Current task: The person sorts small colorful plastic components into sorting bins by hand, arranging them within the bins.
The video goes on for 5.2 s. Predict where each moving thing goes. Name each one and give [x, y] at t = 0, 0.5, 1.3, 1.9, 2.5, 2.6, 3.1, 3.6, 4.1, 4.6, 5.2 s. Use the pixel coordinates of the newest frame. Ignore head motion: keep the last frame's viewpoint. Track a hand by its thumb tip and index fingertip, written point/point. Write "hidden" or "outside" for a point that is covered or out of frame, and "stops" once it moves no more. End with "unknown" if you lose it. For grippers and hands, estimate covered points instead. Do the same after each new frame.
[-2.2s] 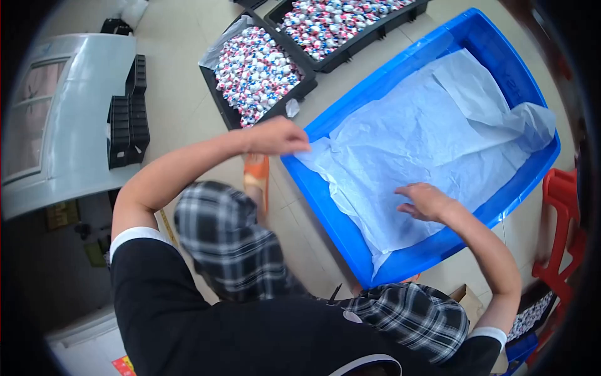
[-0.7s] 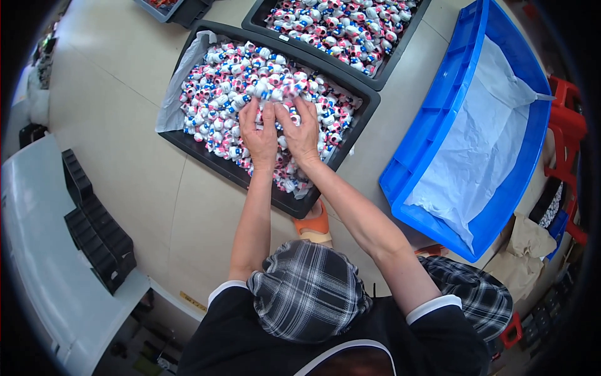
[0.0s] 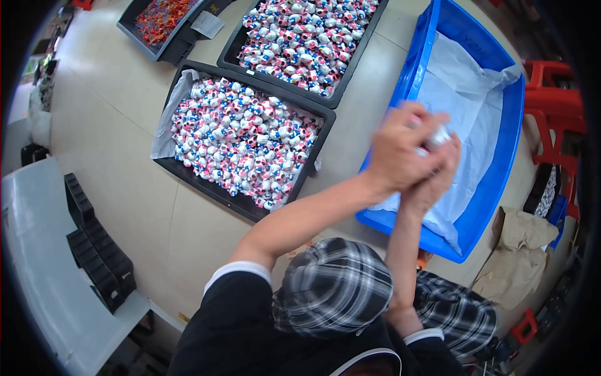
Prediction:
handful of small cat figurines: [432, 136] [427, 165] [426, 171] [426, 171] hidden hidden hidden hidden hidden hidden hidden
handful of small cat figurines: hidden hidden [244, 114] [259, 111] [436, 163] [428, 158] hidden hidden hidden hidden hidden
handful of small cat figurines: hidden hidden hidden hidden hidden hidden hidden [258, 138] [252, 129] [459, 129] [460, 110]
left hand: [444, 147]/[442, 120] [443, 174]/[437, 163] [236, 110]/[228, 104] [251, 112]/[246, 107] [457, 182]/[451, 165] [453, 188]/[451, 169] [254, 150]/[224, 149] [255, 140]/[241, 133] [235, 130]/[234, 124] [461, 131]/[454, 118] [459, 110]/[450, 94]
right hand: [452, 152]/[446, 133] [456, 173]/[446, 172] [246, 112]/[263, 99] [261, 110]/[271, 100] [456, 169]/[442, 157] [449, 163]/[438, 151] [271, 136]/[289, 116] [258, 132]/[273, 119] [246, 128]/[251, 123] [461, 130]/[456, 123] [470, 97]/[472, 108]

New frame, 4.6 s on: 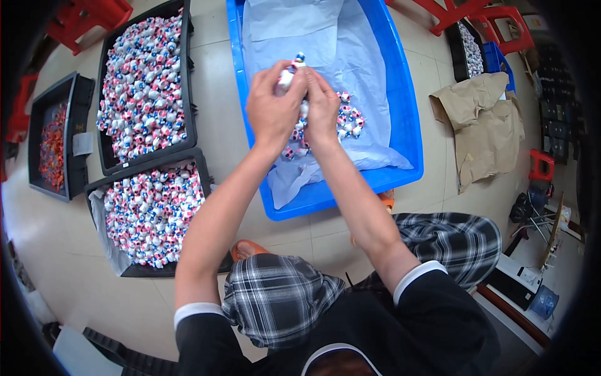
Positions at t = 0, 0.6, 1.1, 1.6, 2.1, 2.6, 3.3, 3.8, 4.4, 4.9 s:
white paper liner sheet: [333, 80] [333, 80] [334, 44] [347, 54] [339, 62] [335, 100] [315, 75] stops
handful of small cat figurines: [294, 75] [314, 48] [299, 55] stops
left hand: [301, 73]/[290, 67] [312, 49]/[297, 42] [271, 47]/[256, 42] outside outside/[247, 1] [259, 77]/[249, 71] [312, 214]/[312, 202] [130, 223]/[116, 226] [145, 213]/[135, 210] [142, 222]/[144, 214]
right hand: [306, 72]/[300, 68] [320, 28]/[331, 36] outside outside [330, 10]/[326, 3] [338, 56]/[335, 48] [363, 151]/[357, 140] [154, 199]/[150, 171] [146, 209]/[141, 188] [142, 215]/[145, 201]

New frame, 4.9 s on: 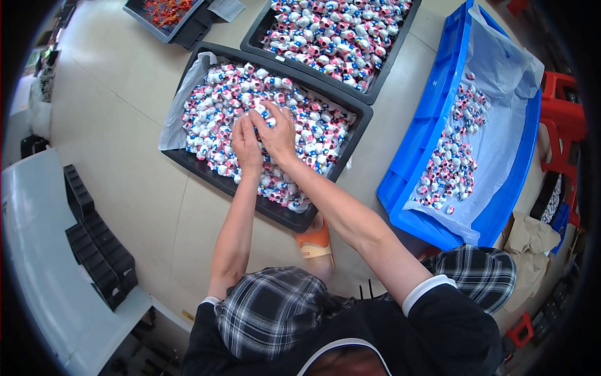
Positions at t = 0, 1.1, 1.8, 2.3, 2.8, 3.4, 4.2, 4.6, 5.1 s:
handful of small cat figurines: [261, 117] [484, 121] [494, 111] [494, 111] [494, 111] [494, 111] hidden hidden hidden
handful of small cat figurines: hidden hidden hidden [284, 136] [283, 131] [435, 100] hidden hidden hidden
left hand: [246, 119]/[250, 113] [502, 102]/[488, 97] [269, 147]/[239, 135] [285, 141]/[268, 133] [268, 127]/[274, 124] [449, 68]/[437, 54] [277, 76]/[275, 72] [258, 106]/[233, 102] [263, 102]/[257, 97]
right hand: [255, 113]/[266, 104] [497, 108]/[487, 109] [292, 135]/[302, 120] [286, 131]/[297, 123] [278, 121]/[286, 121] [461, 77]/[448, 68] [405, 86]/[390, 73] [273, 101]/[291, 84] [270, 99]/[285, 93]

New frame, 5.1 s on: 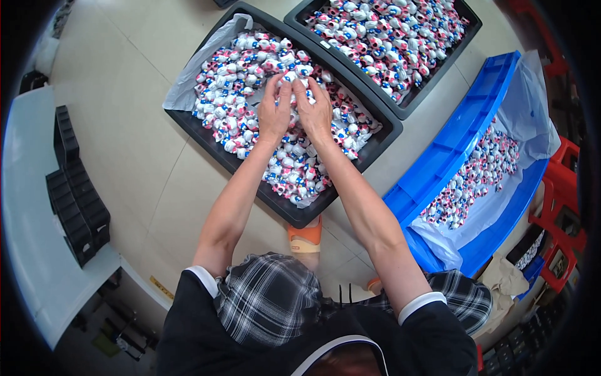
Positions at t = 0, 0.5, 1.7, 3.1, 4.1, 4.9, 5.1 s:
white paper liner sheet: [488, 169] [488, 169] [442, 187] [445, 167] stops
handful of small cat figurines: [296, 83] [343, 80] hidden hidden hidden hidden hidden
left hand: [288, 84]/[280, 76] [353, 72]/[343, 56] [420, 249]/[404, 239] [417, 227]/[411, 221] [447, 172]/[440, 170] [453, 188]/[449, 190] [452, 188]/[450, 190]
right hand: [297, 83]/[311, 79] [361, 81]/[346, 74] [435, 261]/[433, 259] [433, 230]/[436, 229] [455, 173]/[454, 168] [487, 162]/[486, 153] [505, 140]/[503, 133]

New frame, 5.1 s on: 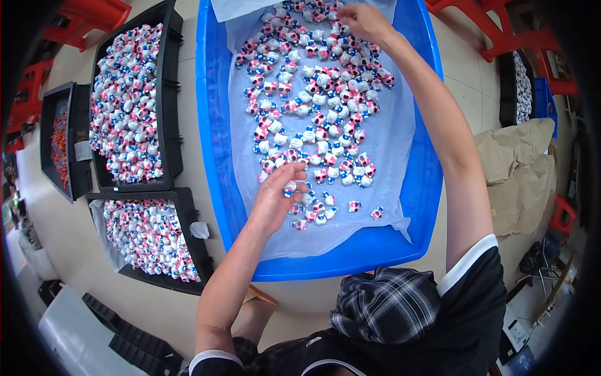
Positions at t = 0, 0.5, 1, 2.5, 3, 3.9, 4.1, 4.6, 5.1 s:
small white, pink and blue cat figurine: [289, 189] [281, 207] [283, 209] [264, 345] hidden hidden hidden hidden hidden
left hand: [290, 168]/[302, 165] [282, 186]/[293, 185] [285, 188]/[296, 189] [284, 324]/[292, 332] unknown
right hand: [340, 25]/[335, 20] [332, 90]/[316, 74] [353, 89]/[352, 95] unknown

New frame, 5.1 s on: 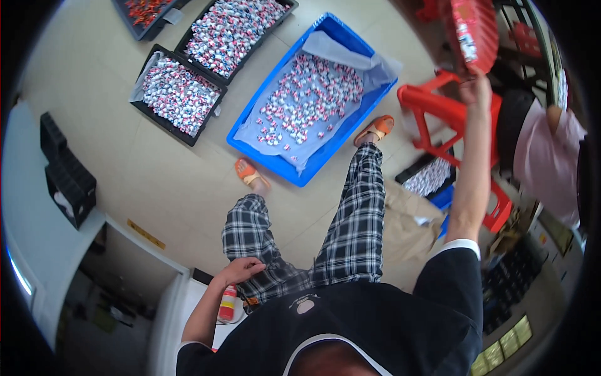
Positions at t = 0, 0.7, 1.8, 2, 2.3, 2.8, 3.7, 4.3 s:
red scalloped bowl: [471, 33] [364, 160] [342, 157] [342, 157] [342, 157] [342, 157] [342, 157] hidden
small white, pink and blue cat figurine: hidden [260, 123] [260, 123] [257, 124] [244, 128] stops
small white, pink and blue cat figurine: hidden [260, 140] [260, 140] [260, 140] [260, 140] [260, 140] [249, 136] [249, 135]
left hand: [263, 267]/[262, 269] [256, 154]/[257, 148] [252, 166]/[257, 148] [250, 166]/[255, 148] [251, 166]/[254, 149] [249, 160]/[249, 143] unknown
right hand: [470, 64]/[466, 55] [352, 181]/[356, 177] [262, 124]/[264, 119] [260, 126]/[261, 121] [248, 132]/[246, 129] [266, 137]/[262, 132] [253, 136]/[251, 133] [271, 141]/[270, 139]

